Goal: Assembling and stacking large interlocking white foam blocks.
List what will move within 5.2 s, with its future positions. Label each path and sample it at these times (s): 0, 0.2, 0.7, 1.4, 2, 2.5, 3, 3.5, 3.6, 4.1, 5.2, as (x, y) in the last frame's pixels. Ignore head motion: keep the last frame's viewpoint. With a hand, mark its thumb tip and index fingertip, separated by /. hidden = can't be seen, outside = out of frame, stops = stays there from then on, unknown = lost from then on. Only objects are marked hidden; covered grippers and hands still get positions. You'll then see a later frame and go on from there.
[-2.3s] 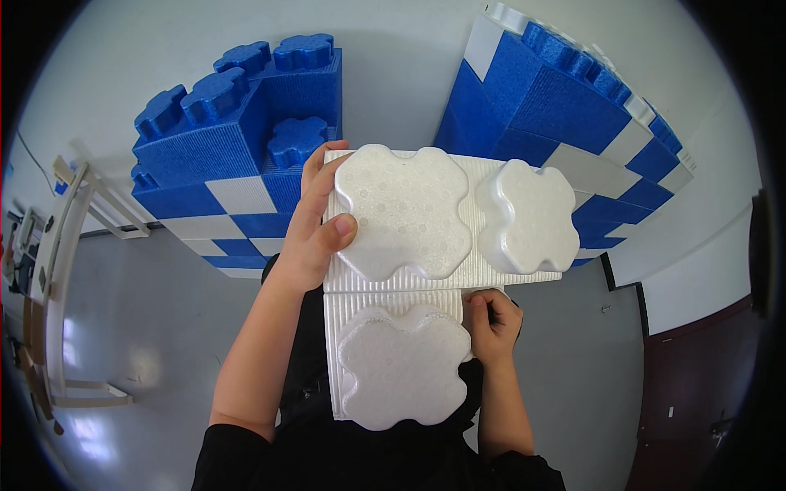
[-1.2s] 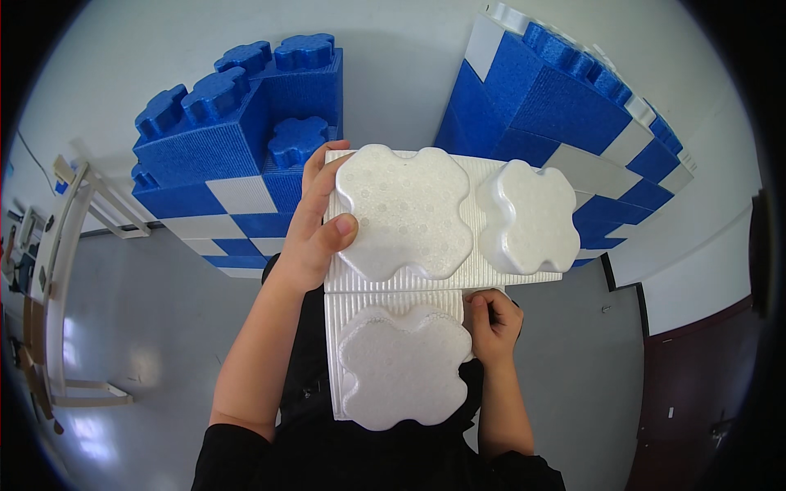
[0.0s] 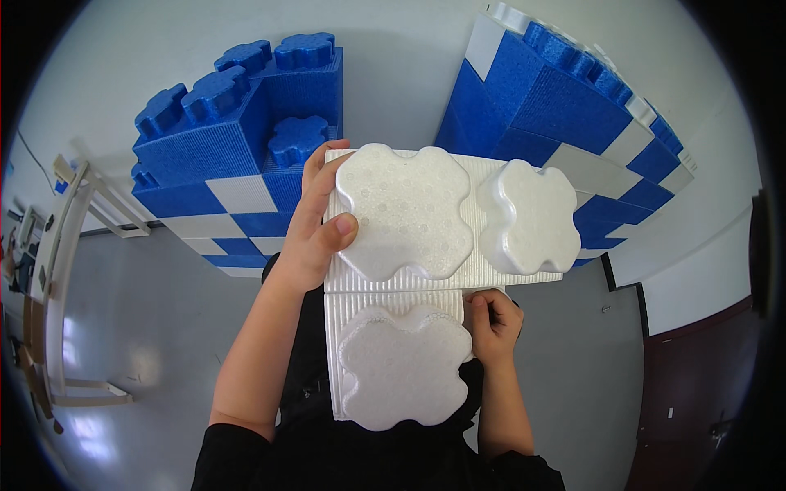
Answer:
small white single-stud foam block: (399, 360) (399, 360) (399, 360) (391, 354) (421, 378) (506, 361) (496, 346) (491, 334) (488, 333) (482, 330) (502, 333)
left hand: (359, 222)/(362, 156) (359, 223)/(363, 156) (366, 225)/(368, 157) (376, 223)/(372, 154) (383, 216)/(375, 153) (367, 219)/(367, 155) (364, 215)/(365, 151) (362, 202)/(363, 143) (365, 203)/(365, 143) (345, 205)/(341, 140) (366, 305)/(338, 258)

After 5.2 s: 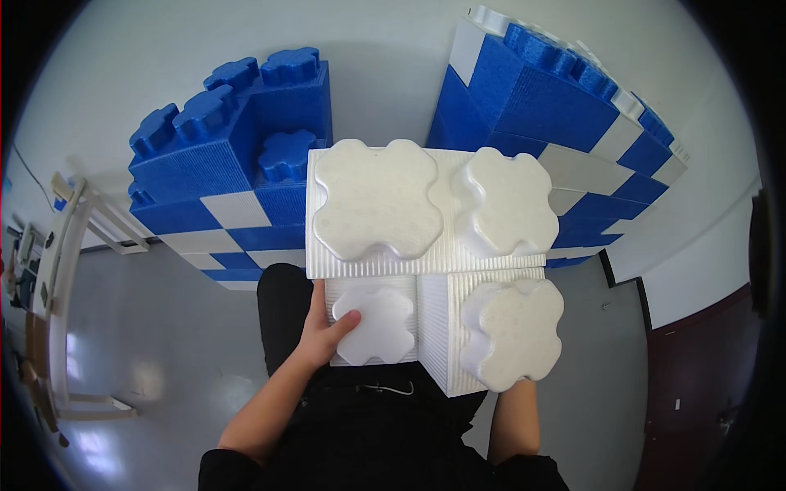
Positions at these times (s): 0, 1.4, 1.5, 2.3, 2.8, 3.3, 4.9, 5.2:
left hand: (359, 314)/(331, 270) (369, 353)/(373, 319) stops
right hand: (481, 310)/(484, 286) (502, 323)/(505, 304) (509, 322)/(510, 300) (496, 325)/(503, 303) (493, 322)/(503, 300) (504, 323)/(505, 310) (507, 326)/(502, 308) (531, 332)/(523, 317)

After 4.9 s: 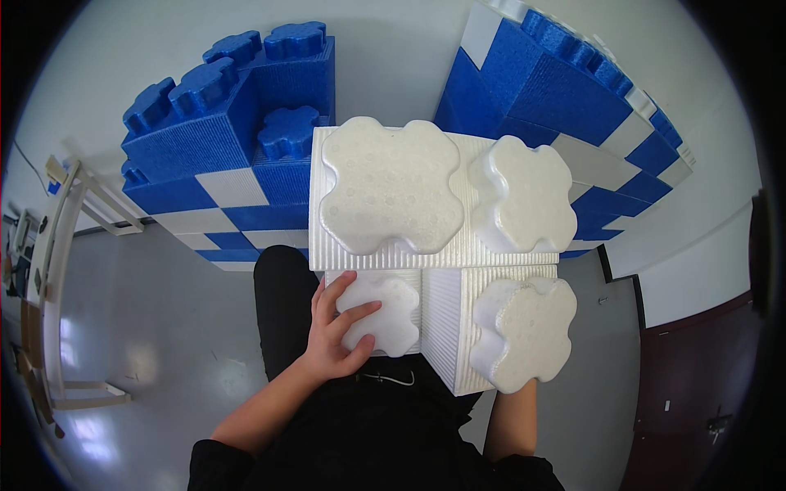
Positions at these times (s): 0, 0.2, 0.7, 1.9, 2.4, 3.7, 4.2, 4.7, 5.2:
small white single-stud foam block: (501, 330) (501, 330) (501, 330) (501, 330) (488, 330) (385, 344) (364, 333) (390, 338) (390, 338)
right hand: (510, 316)/(505, 298) (533, 323)/(526, 307) (538, 309)/(542, 309) (519, 370)/(502, 294) (520, 370)/(503, 293) (421, 409)/(359, 305) (387, 391)/(328, 292) (499, 331)/(499, 316) (477, 291)/(479, 303)

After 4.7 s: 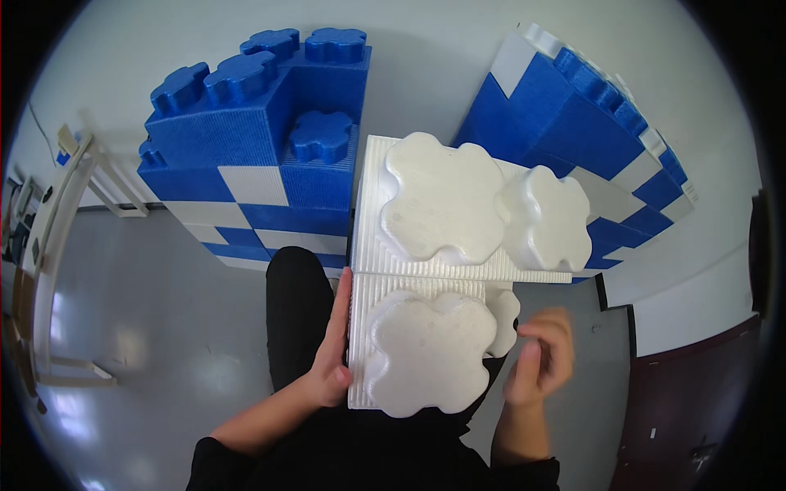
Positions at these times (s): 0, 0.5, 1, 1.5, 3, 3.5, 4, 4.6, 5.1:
left hand: (346, 375)/(346, 274) (397, 420)/(400, 334) (397, 413)/(407, 362) unknown
right hand: (513, 344)/(513, 331) (487, 308)/(488, 319) stops

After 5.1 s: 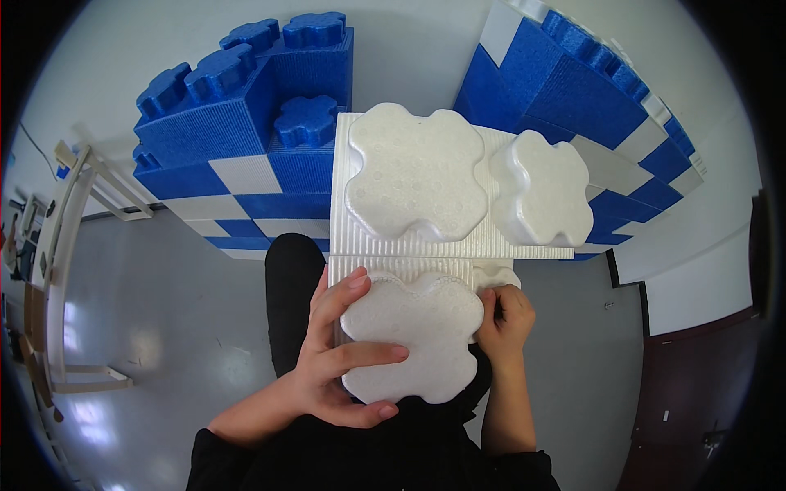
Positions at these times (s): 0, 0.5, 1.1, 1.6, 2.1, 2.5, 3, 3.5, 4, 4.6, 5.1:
small white single-stud foam block: (405, 331) (405, 331) (405, 331) (405, 331) (405, 331) (405, 331) (405, 331) (386, 332) (472, 378) (522, 330) (513, 328)

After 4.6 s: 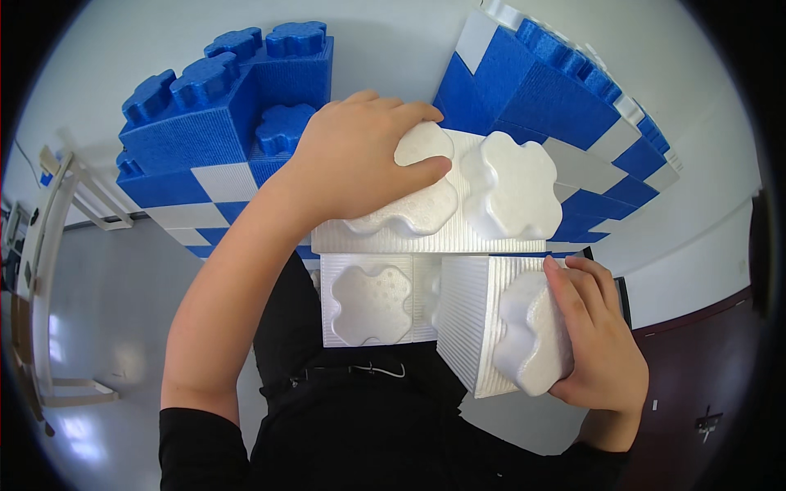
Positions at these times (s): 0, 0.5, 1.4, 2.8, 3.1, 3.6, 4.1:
small white single-stud foam block: (501, 324) (492, 322) (471, 316) (482, 316) (571, 349) (392, 326) (375, 323)
left hand: (431, 165)/(425, 119) (434, 165)/(428, 119) (433, 166)/(429, 121) (448, 171)/(437, 125) (432, 148)/(424, 108) stops
right hand: (536, 369)/(547, 265) (529, 362)/(534, 261) (514, 344)/(506, 260) (523, 352)/(514, 275) (607, 380)/(700, 294) (439, 380)/(397, 269) (399, 386)/(352, 273)

